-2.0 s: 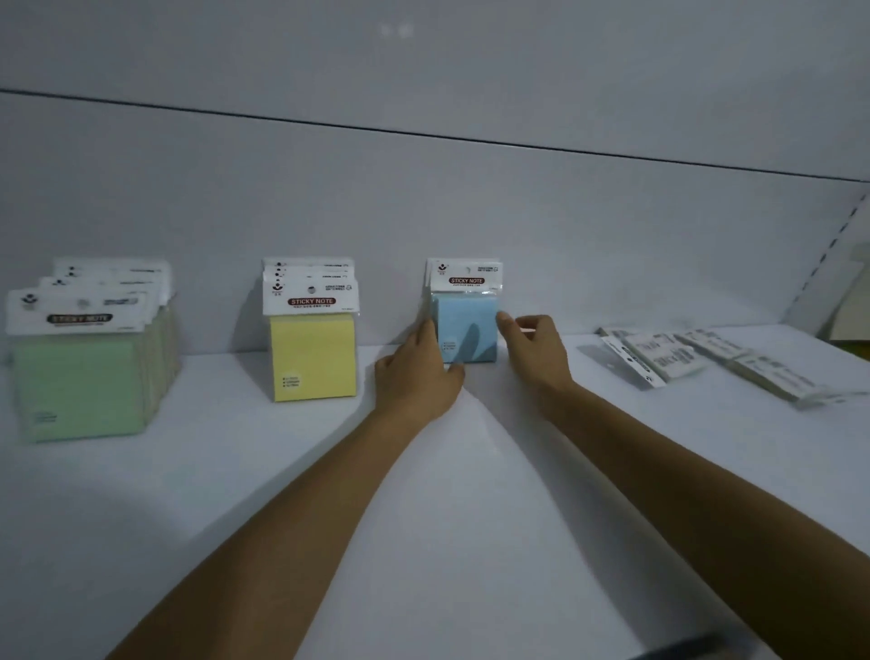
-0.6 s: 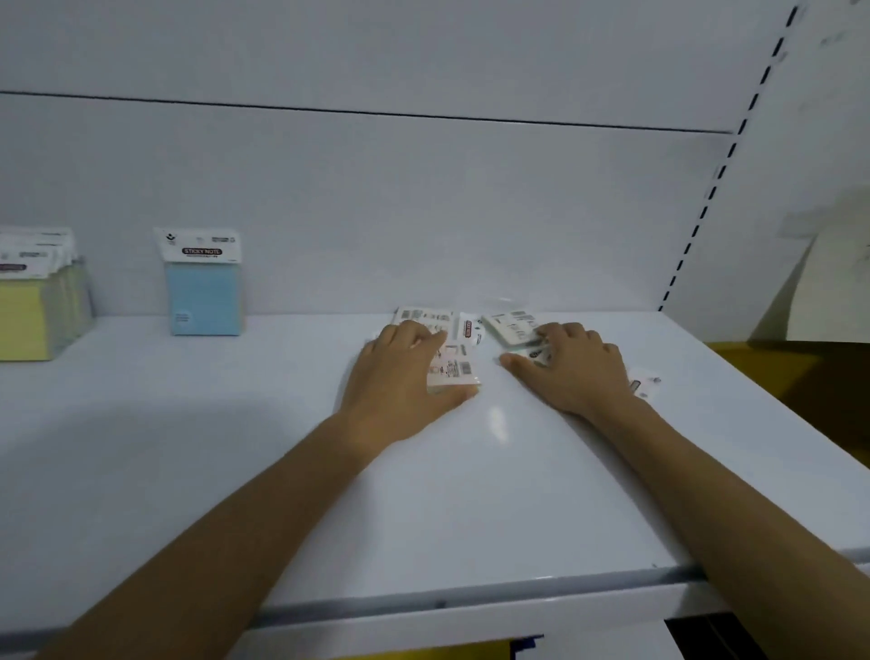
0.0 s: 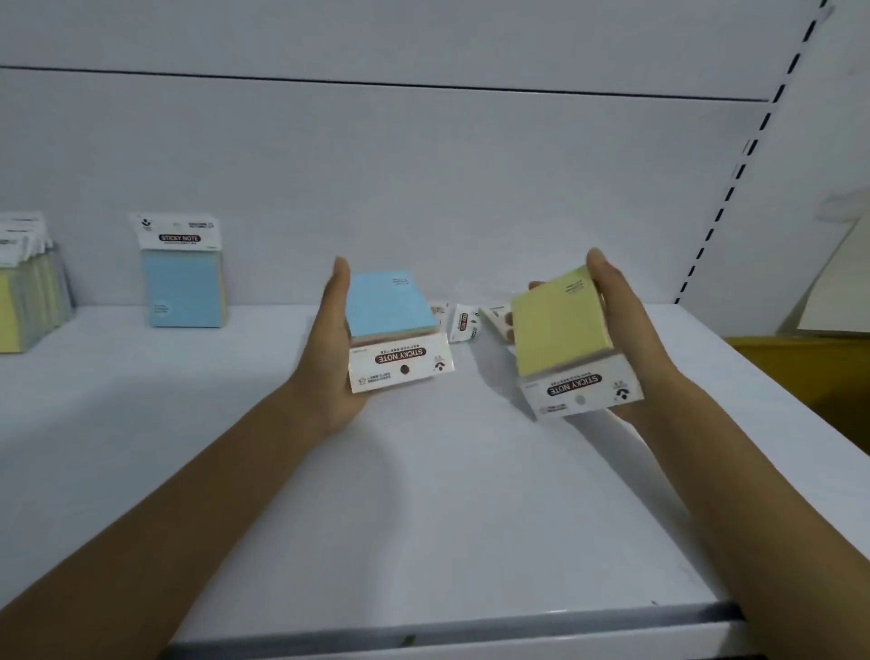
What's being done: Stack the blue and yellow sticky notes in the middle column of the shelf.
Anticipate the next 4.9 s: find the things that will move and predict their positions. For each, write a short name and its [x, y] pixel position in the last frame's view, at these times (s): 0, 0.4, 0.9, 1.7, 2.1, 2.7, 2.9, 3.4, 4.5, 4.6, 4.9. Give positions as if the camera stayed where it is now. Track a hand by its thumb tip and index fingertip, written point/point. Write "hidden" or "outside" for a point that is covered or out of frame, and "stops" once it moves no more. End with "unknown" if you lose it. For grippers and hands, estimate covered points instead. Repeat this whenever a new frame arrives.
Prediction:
blue sticky note pack: [394, 327] [415, 345] [422, 370] [293, 317] [130, 313] [72, 277] [79, 278] [79, 296] [192, 281] stops
yellow sticky note pack: [568, 340] [557, 342] [477, 325] [218, 311] outside outside outside outside outside outside outside
left hand: [355, 266]/[414, 285] [407, 315]/[412, 302] [417, 321]/[408, 319] [216, 292]/[236, 296] outside/[44, 305] outside outside outside outside outside outside
right hand: [583, 254]/[530, 290] [569, 295]/[569, 322] [488, 352]/[494, 333] [225, 354]/[218, 362] [89, 347]/[60, 375] [30, 304]/[58, 304] [40, 309]/[72, 300] [72, 308]/[81, 284] [167, 295]/[224, 276] stops

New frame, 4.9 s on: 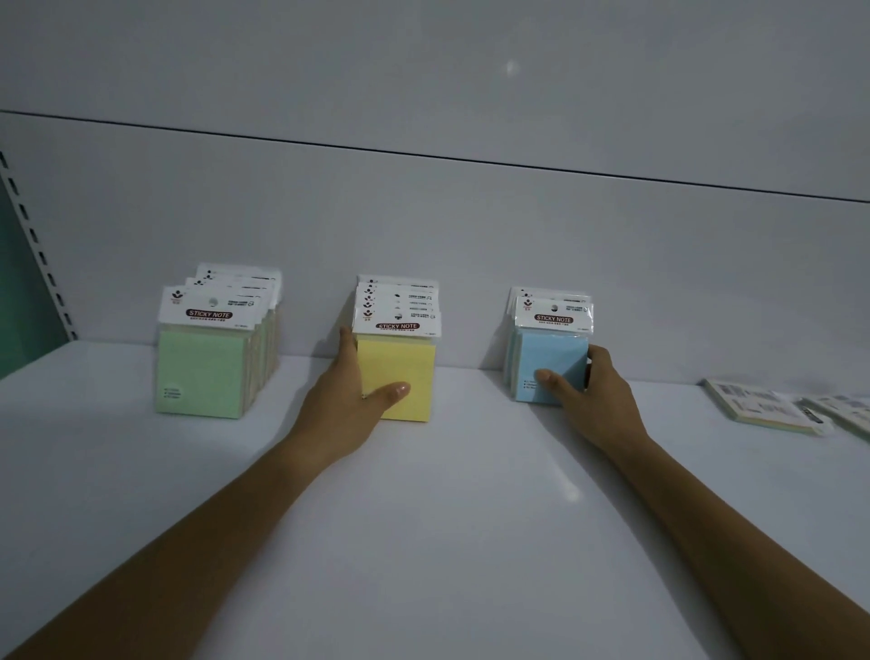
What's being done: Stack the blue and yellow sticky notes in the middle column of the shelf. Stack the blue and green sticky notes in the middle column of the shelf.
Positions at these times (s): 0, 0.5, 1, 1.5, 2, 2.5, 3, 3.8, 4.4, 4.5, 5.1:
blue sticky note pack: [764, 407] [764, 407] [764, 407] [764, 407] [767, 407] [747, 411] [788, 384] [782, 380] outside [855, 398] [712, 394]
green sticky note pack: [846, 414] [846, 414] [846, 414] [846, 414] [849, 419] [811, 417] [849, 391] [810, 432] [854, 397] [813, 382] [696, 430]
left hand: [403, 378]/[349, 312] [423, 378]/[376, 319] [440, 400]/[440, 328] [651, 457]/[660, 388] outside/[792, 390] [817, 429]/[760, 391] [793, 361]/[821, 382] [810, 395]/[786, 391] outside outside [787, 432]/[750, 440]
right hand: [541, 368]/[575, 348] [538, 381]/[568, 346] [562, 360]/[609, 337] [677, 389]/[676, 376] outside outside outside outside outside outside [777, 450]/[791, 444]

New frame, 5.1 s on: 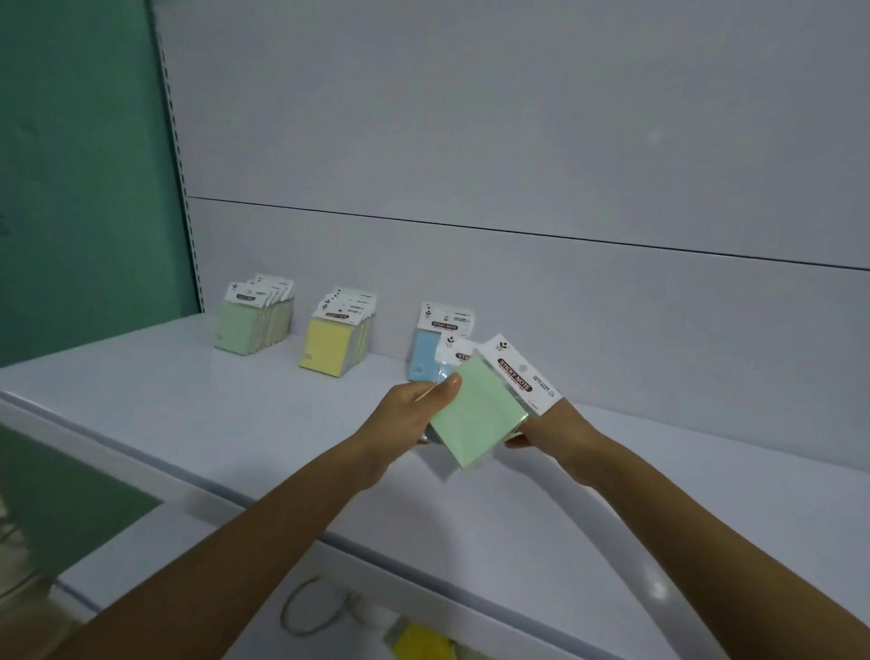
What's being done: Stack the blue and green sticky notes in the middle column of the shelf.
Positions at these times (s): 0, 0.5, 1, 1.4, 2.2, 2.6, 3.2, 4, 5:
blue sticky note pack: [455, 362] [438, 362] [446, 354] stops
green sticky note pack: [485, 403] [348, 340] [355, 349] [360, 351] [296, 369] [116, 386] [159, 327] [209, 310] [206, 312]
left hand: [454, 376]/[469, 394] [353, 347]/[362, 350] [372, 366]/[377, 361] [374, 367]/[379, 364] [323, 385]/[322, 378] [153, 400]/[175, 386] [179, 345]/[183, 343] [228, 343]/[243, 321] [224, 346]/[244, 324]
right hand: [499, 410]/[485, 397] [450, 365]/[458, 364] [440, 369]/[466, 359] [432, 368]/[461, 362] [353, 443]/[377, 428] [207, 416]/[202, 420] [216, 347]/[223, 352] [230, 335]/[260, 319] [232, 325]/[261, 322]

